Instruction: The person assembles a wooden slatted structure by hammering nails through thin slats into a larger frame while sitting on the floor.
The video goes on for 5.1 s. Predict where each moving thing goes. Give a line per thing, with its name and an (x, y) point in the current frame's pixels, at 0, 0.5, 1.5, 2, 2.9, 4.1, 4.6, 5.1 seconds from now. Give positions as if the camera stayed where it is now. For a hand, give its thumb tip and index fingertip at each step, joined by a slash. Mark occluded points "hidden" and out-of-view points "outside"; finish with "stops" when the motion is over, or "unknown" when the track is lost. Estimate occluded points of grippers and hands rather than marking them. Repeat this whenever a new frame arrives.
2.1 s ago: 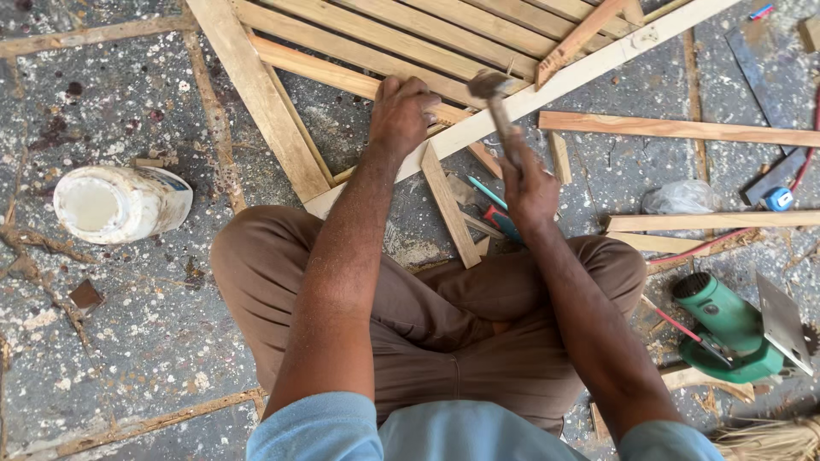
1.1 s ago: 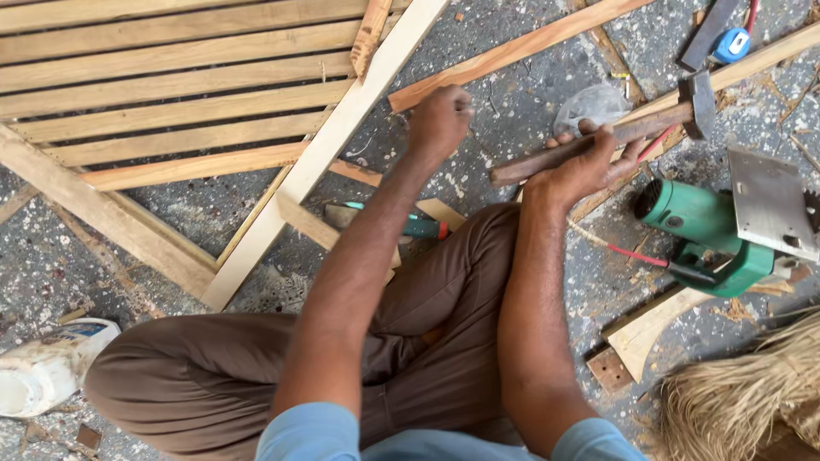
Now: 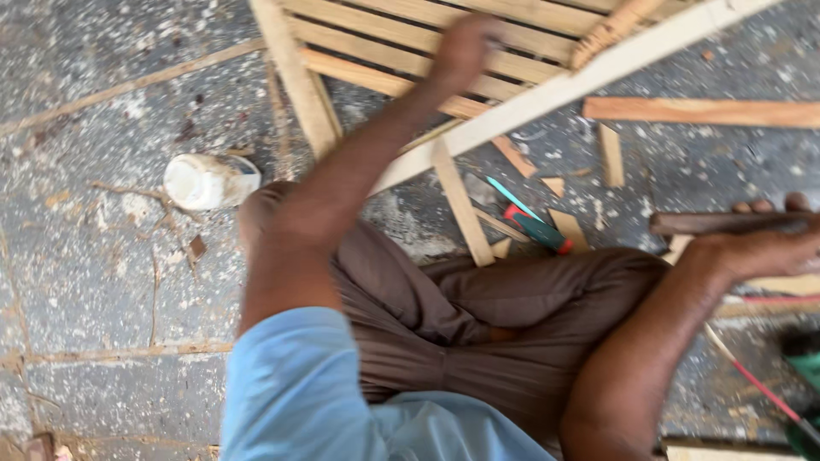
hammer with wooden handle: (756, 224) (716, 148) (680, 111) (659, 103) (534, 112) (498, 113) (493, 94) (474, 79)
left hand: (485, 38)/(500, 37) (293, 26)/(289, 19) (459, 84)/(456, 78) (463, 85)/(460, 83) (467, 87)/(463, 85) (468, 92)/(460, 60) (468, 89)/(467, 60) (452, 92)/(452, 87)
right hand: outside/(802, 211) (690, 158)/(753, 151) (649, 133)/(703, 106) (626, 135)/(677, 108) (518, 154)/(551, 117) (497, 157)/(504, 125) (495, 150)/(507, 109) (484, 133)/(489, 89)

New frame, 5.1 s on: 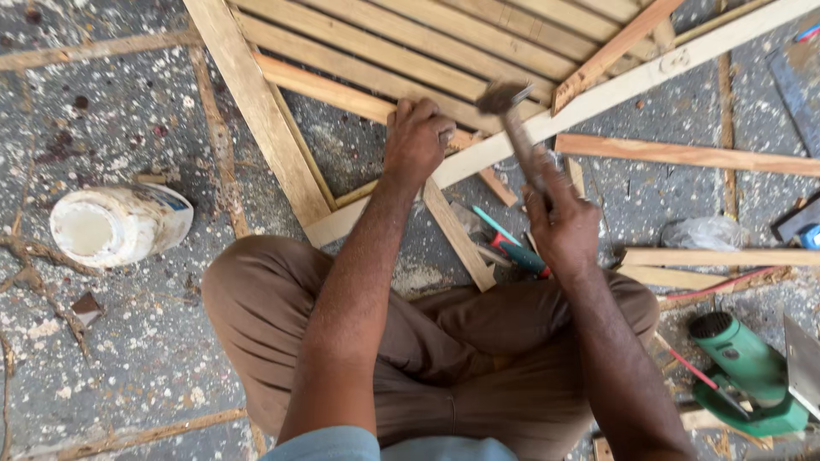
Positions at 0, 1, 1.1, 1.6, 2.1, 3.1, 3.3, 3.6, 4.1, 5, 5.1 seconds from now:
hammer with wooden handle: (520, 141) (509, 148) (525, 136) (499, 159) (516, 153) (512, 164) (496, 163) (502, 163) (626, 164) (760, 246) (758, 243)
left hand: (454, 136)/(454, 131) (449, 139)/(451, 138) (448, 141)/(450, 140) (446, 146)/(448, 145) (442, 142)/(448, 140) (438, 151)/(444, 143) (441, 146)/(443, 145) (444, 141)/(448, 138) (548, 160)/(548, 154) (644, 181)/(644, 180) (646, 181)/(646, 180)
right hand: (526, 188)/(541, 153) (516, 183)/(524, 154) (523, 180)/(533, 154) (512, 192)/(511, 166) (512, 199)/(522, 176) (506, 198)/(519, 177) (502, 200)/(510, 172) (508, 197)/(517, 170) (598, 197)/(635, 175) (751, 252)/(758, 252) (749, 250)/(756, 249)

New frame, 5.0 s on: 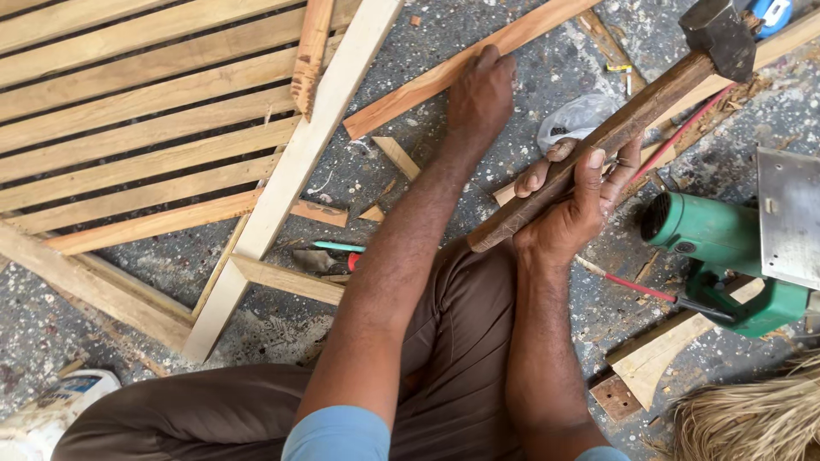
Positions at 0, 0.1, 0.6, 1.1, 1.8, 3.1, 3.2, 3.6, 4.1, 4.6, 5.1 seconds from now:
hammer with wooden handle: (621, 128) (620, 123) (616, 124) (568, 153) (421, 152) (261, 219) (259, 222) (255, 221) (231, 227) (211, 213) (234, 225)
left hand: (507, 75)/(508, 73) (509, 74)/(511, 71) (499, 82)/(498, 74) (305, 158)/(301, 140) (225, 207)/(219, 209) (233, 209)/(220, 206) (233, 210)/(206, 200) (233, 209)/(196, 197) (229, 209)/(196, 192) (221, 227)/(178, 205) (220, 230)/(176, 205)
right hand: (597, 155)/(637, 129) (597, 152)/(634, 125) (596, 150)/(632, 125) (603, 125)/(609, 113) (411, 187)/(447, 142) (300, 252)/(279, 220) (297, 253)/(277, 219) (289, 251)/(270, 222) (274, 257)/(241, 227) (256, 244)/(227, 218) (270, 243)/(238, 220)

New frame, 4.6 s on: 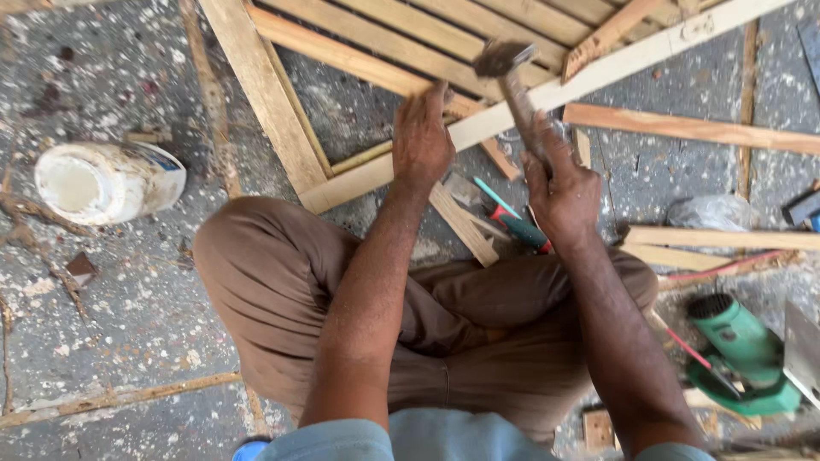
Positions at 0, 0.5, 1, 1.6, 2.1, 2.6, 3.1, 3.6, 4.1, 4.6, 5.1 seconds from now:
hammer with wooden handle: (521, 109) (504, 129) (521, 106) (528, 99) (514, 109) (526, 111) (526, 116) (674, 164) (698, 161) (662, 126) (662, 126)
slatted wooden frame: (416, 45) (416, 45) (416, 45) (416, 45) (416, 45) (416, 45) (416, 45) (416, 45) (416, 45) outside outside
reddish slat with dark-marked pointed end: (610, 33) (610, 33) (610, 33) (610, 33) (610, 33) (610, 33) (610, 33) (610, 33) (610, 33) (683, 13) (712, 48)
left hand: (436, 119)/(438, 78) (441, 121)/(443, 77) (435, 117)/(442, 70) (445, 103)/(447, 60) (448, 106)/(452, 59) (448, 110)/(451, 69) (455, 111)/(453, 63) (341, 19)/(319, 0) (299, 49)/(288, 72) (312, 44)/(294, 72) (344, 44)/(331, 64)
right hand: (525, 154)/(536, 122) (516, 160)/(518, 128) (521, 164)/(530, 130) (523, 152)/(540, 122) (522, 147)/(535, 115) (521, 161)/(537, 130) (520, 153)/(535, 121) (651, 160)/(696, 149) (668, 168)/(727, 178) (585, 71)/(627, 37) (678, 91)/(701, 72)

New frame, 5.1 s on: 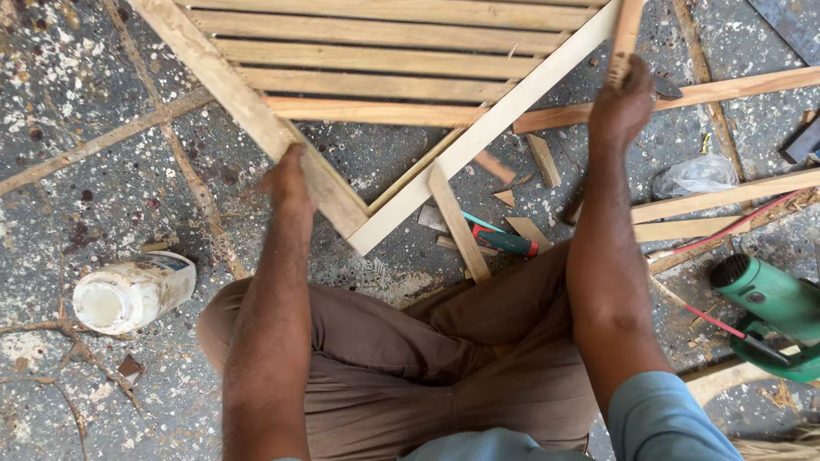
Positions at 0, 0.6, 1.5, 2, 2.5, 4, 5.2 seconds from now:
slatted wooden frame: (378, 70) (413, 77) (392, 72) (384, 70) (378, 73) (394, 82) (389, 78)
reddish slat with dark-marked pointed end: (625, 38) (511, 25) stops
short pale slat with angled end: (457, 223) (459, 209) (445, 172) (437, 180) (432, 229) (480, 233) (480, 233)
small reddish wood offcut: (495, 166) (495, 166) (495, 166) (495, 166) (495, 166) (551, 134) hidden
left hand: (302, 147)/(299, 164) (296, 132)/(297, 155) (285, 93)/(226, 118) (282, 92)/(229, 118) (287, 98)/(226, 123) (263, 145)/(296, 161) (260, 141)/(287, 157)
right hand: (617, 80)/(630, 58) (442, 224)/(460, 172) (443, 195)/(451, 151) (441, 207)/(438, 165) (454, 233)/(430, 204) (563, 155)/(574, 162) (345, 149)/(312, 123)

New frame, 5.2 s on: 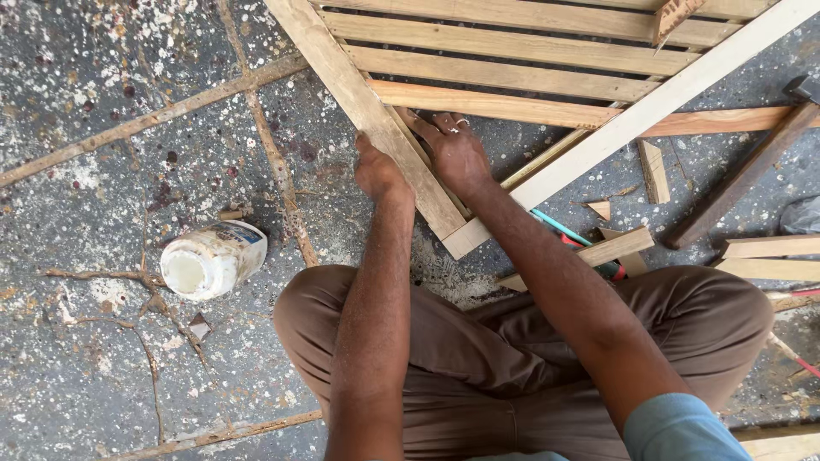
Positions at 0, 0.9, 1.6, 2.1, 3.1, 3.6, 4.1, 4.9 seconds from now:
hammer with wooden handle: (753, 160) (753, 160) (753, 160) (753, 160) (773, 142) (714, 182) (718, 238) (711, 237)
slatted wooden frame: (512, 74) (481, 74) (504, 51) (500, 72) stops
left hand: (358, 134)/(381, 148) (362, 71)/(326, 87) (373, 92)/(347, 99) (348, 98)/(332, 102) (563, 97)/(569, 83) (359, 73)/(357, 67) (376, 81)/(373, 73) (376, 83)/(373, 76)
right hand: (445, 146)/(414, 115) (804, 173)/(817, 157) (801, 169)/(816, 150) (793, 169)/outside (732, 149)/(753, 139) (683, 179)/(739, 149) (682, 192)/(723, 168) (677, 186)/(707, 169)

